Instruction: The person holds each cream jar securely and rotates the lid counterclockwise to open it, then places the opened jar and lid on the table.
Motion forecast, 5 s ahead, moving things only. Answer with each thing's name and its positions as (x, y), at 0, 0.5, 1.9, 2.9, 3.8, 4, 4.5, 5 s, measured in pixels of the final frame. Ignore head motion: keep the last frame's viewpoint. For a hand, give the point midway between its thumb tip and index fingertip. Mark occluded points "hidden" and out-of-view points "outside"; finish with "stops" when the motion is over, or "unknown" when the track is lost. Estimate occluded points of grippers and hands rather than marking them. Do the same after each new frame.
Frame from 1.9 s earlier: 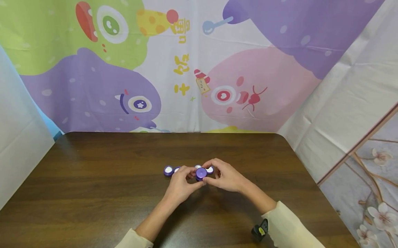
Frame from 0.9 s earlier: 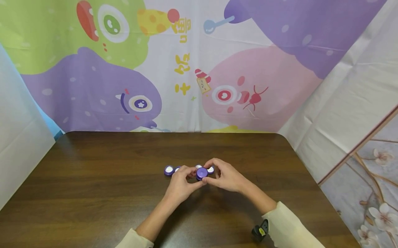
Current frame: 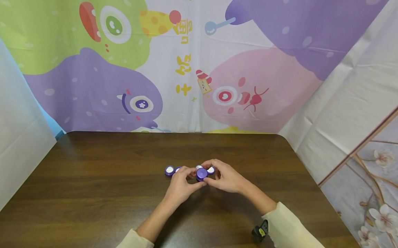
purple jar lid: (202, 173) (203, 175) (205, 176) (211, 173) (211, 181) stops
left hand: (201, 176) (201, 177) (201, 179) (198, 179) (198, 182) stops
right hand: (201, 171) (201, 173) (200, 174) (208, 172) (207, 179) stops

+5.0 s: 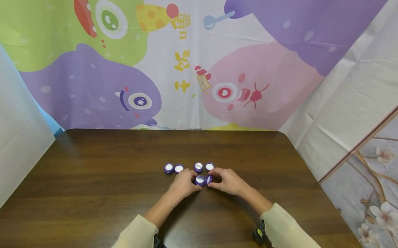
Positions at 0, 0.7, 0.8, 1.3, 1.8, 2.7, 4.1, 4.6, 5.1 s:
small purple cream jar: hidden hidden hidden hidden (177, 191) (177, 191) (175, 191) (177, 187) (177, 183)
left hand: (198, 181) (198, 181) (198, 181) (195, 179) (182, 177) (172, 183) (174, 188) (176, 185) (177, 183)
right hand: (206, 177) (211, 177) (211, 177) (211, 175) (207, 172) (186, 179) (177, 184) (177, 183) (176, 179)

